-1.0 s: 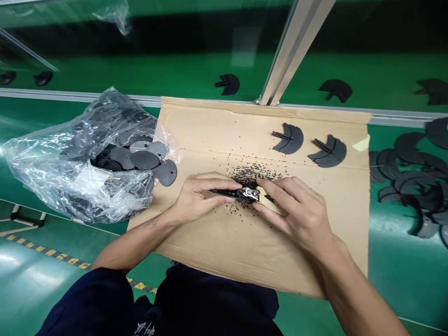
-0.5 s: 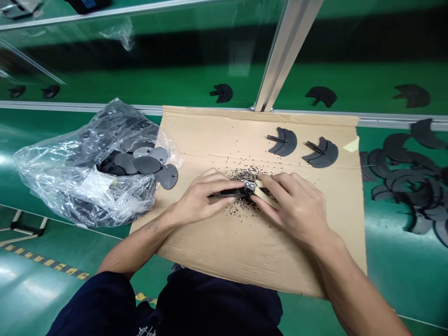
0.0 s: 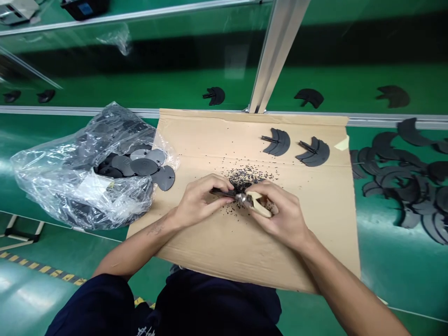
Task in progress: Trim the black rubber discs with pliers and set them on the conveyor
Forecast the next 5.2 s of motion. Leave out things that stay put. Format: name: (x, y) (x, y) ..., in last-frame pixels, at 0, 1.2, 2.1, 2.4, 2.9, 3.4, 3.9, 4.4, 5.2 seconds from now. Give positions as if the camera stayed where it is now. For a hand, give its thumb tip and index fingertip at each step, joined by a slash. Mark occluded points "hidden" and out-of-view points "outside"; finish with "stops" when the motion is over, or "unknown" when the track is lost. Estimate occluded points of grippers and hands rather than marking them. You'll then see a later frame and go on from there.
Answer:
cream-handled cutting pliers: (252, 201) (251, 202) (304, 203) (322, 204) (261, 187) (285, 176) (277, 188) (271, 189) (266, 195)
black disc and crescent assembly: (225, 194) (229, 205) (173, 75) (180, 81) (143, 94) stops
black crescent piece with stem: (216, 95) (216, 95) (216, 95) (216, 95) (234, 153) (249, 193) (249, 202) (243, 193) (239, 193)
black rubber disc: (143, 166) (143, 166) (143, 166) (144, 164) (144, 160) (144, 157) (203, 183) (218, 187) (222, 191)
left hand: (231, 197)/(230, 190) (230, 205)/(238, 195) (169, 87)/(172, 74) (186, 92)/(187, 88) (219, 143)/(224, 144) (148, 166)/(153, 159) (211, 167)/(206, 166) (225, 178)/(216, 170) (229, 185)/(229, 174)

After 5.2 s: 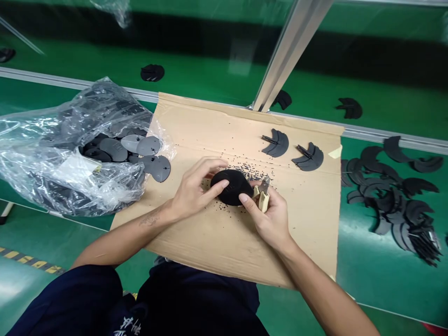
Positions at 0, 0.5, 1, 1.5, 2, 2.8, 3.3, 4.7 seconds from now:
cream-handled cutting pliers: (263, 194) (262, 199) (259, 216) (260, 216) (259, 214) (258, 198) (251, 201) (258, 196)
black crescent piece with stem: (242, 189) (246, 193) (235, 203) (234, 204) (232, 204) (231, 197) (231, 200) (237, 202)
black rubber disc: (225, 186) (235, 190) (219, 199) (220, 200) (215, 202) (218, 195) (220, 199) (223, 197)
left hand: (227, 181)/(228, 170) (232, 197)/(247, 184) (232, 204)/(244, 194) (234, 209)/(239, 198) (237, 212)/(235, 205) (230, 202)/(237, 192) (231, 205)/(239, 194) (222, 196)/(234, 191)
right hand: (239, 192)/(244, 187) (241, 197)/(244, 189) (243, 206)/(239, 202) (241, 207)/(237, 204) (237, 206)/(237, 205) (250, 194)/(246, 188) (252, 190)/(247, 187) (260, 190)/(251, 185)

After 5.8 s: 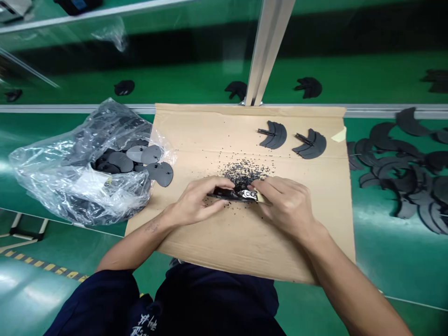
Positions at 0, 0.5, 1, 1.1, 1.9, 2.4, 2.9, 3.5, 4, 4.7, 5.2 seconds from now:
cream-handled cutting pliers: (255, 195) (264, 184) (257, 189) (257, 189) (266, 200) (278, 182) (282, 181) (267, 186) (264, 188) (265, 194) (262, 209)
black crescent piece with stem: (237, 195) (230, 181) (170, 88) (175, 81) (134, 95) stops
black crescent piece with stem: (237, 90) (237, 90) (237, 90) (237, 90) (243, 183) (247, 179) (249, 185) (243, 191) (241, 190) (243, 189) (235, 200)
black rubber disc: (223, 193) (220, 178) (166, 91) (164, 91) (129, 95) stops
black rubber disc: (164, 175) (164, 175) (164, 175) (164, 175) (164, 175) (163, 171) (222, 175) (226, 186) (226, 188) (223, 190) (217, 199)
left hand: (224, 198)/(235, 188) (218, 176)/(230, 170) (179, 87)/(177, 77) (191, 87)/(187, 79) (233, 167)/(244, 169) (163, 177)/(170, 160) (203, 170)/(211, 167) (229, 187)/(239, 163) (229, 189)/(244, 166) (235, 193)/(241, 172) (234, 205)/(237, 187)
right hand: (258, 185)/(253, 189) (274, 179)/(265, 179) (269, 185)/(259, 182) (268, 186)/(257, 183) (251, 191)/(248, 184) (255, 174)/(263, 177) (260, 175)/(265, 179) (246, 183)/(251, 187) (244, 183)/(247, 184) (243, 190)/(246, 188) (244, 202)/(240, 199)

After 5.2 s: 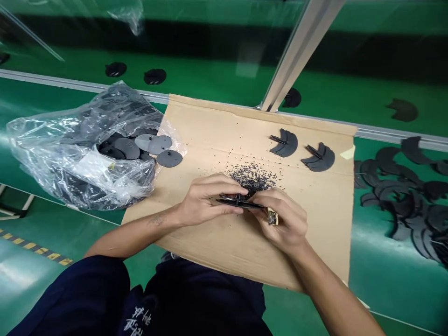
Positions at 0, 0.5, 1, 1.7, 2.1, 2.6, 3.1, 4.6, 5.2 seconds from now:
cream-handled cutting pliers: (271, 217) (266, 217) (268, 215) (264, 215) (268, 203) (259, 204) (258, 206) (260, 193) (255, 196)
black crescent piece with stem: (245, 203) (243, 203) (240, 202) (238, 210) (241, 193) (242, 199) (244, 200) (242, 191) (243, 198)
black rubber disc: (230, 201) (230, 201) (225, 202) (227, 213) (228, 193) (233, 199) (234, 201) (228, 186) (229, 193)
left hand: (244, 209)/(250, 191) (239, 205)/(247, 199) (232, 213)/(248, 199) (241, 207)/(247, 209) (239, 204)/(250, 190) (237, 206)/(251, 199) (236, 206)/(249, 199) (226, 188)/(241, 182) (227, 189)/(243, 189)
right hand: (252, 206)/(249, 203) (252, 206)/(247, 205) (248, 207)/(246, 208) (243, 212)/(245, 209) (254, 200)/(252, 193) (254, 196)/(251, 194) (256, 194)/(257, 201) (258, 200)/(259, 179) (258, 200)/(255, 183)

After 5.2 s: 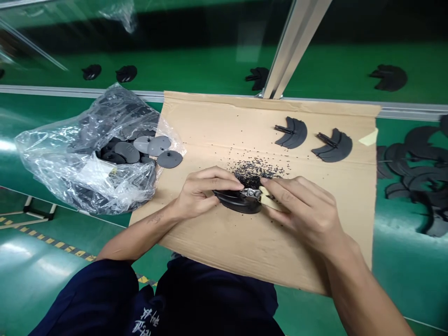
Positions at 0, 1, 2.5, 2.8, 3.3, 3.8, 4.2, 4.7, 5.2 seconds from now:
cream-handled cutting pliers: (260, 194) (267, 181) (299, 187) (299, 185) (288, 190) (279, 196) (277, 196) (273, 210) (263, 209)
black crescent piece with stem: (242, 201) (210, 72) (186, 68) stops
black crescent piece with stem: (258, 78) (258, 78) (260, 176) (260, 177) (257, 186) (252, 192) (251, 193) (247, 199) (248, 200)
black rubber disc: (227, 196) (203, 75) (179, 69) stops
black rubber disc: (169, 159) (169, 159) (178, 159) (187, 158) (237, 187) (235, 188) (234, 192) (230, 196) (232, 197)
left hand: (229, 188)/(245, 188) (209, 77)/(211, 67) (168, 155)/(176, 153) (179, 158)/(183, 156) (240, 188)/(235, 172) (241, 189)/(244, 170) (240, 194)/(251, 176) (244, 204)/(249, 187) (241, 203)/(250, 189)
right hand: (264, 198)/(259, 181) (272, 190)/(267, 175) (269, 183)/(293, 197) (270, 182)/(292, 195) (261, 189)/(267, 188) (251, 194)/(263, 193) (253, 194)/(258, 190) (253, 204)/(252, 201) (251, 202)/(245, 201)

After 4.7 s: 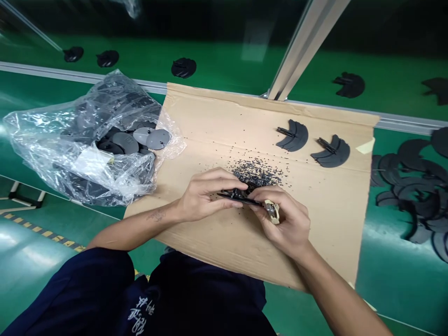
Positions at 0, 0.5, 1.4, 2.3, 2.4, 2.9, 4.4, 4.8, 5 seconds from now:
cream-handled cutting pliers: (272, 211) (261, 209) (261, 210) (262, 212) (261, 214) (264, 208) (263, 196) (264, 193) (265, 202)
black crescent piece with stem: (245, 198) (246, 200) (244, 200) (236, 219) (235, 221) (244, 200) (237, 194) (235, 188) (235, 192)
black rubber disc: (230, 194) (231, 195) (231, 196) (223, 217) (221, 220) (227, 199) (226, 195) (225, 187) (229, 192)
left hand: (243, 203)/(249, 186) (241, 202)/(250, 189) (242, 203)/(245, 194) (241, 210)/(243, 212) (242, 213)/(243, 215) (235, 211)/(249, 199) (242, 205)/(250, 189) (238, 193)/(240, 180) (237, 196)/(235, 188)
right hand: (251, 203)/(251, 200) (249, 201)/(245, 200) (247, 203)/(244, 202) (243, 210)/(243, 206) (243, 212)/(243, 207) (244, 202)/(246, 201) (261, 192)/(254, 188) (262, 194)/(254, 186) (254, 197)/(252, 195)

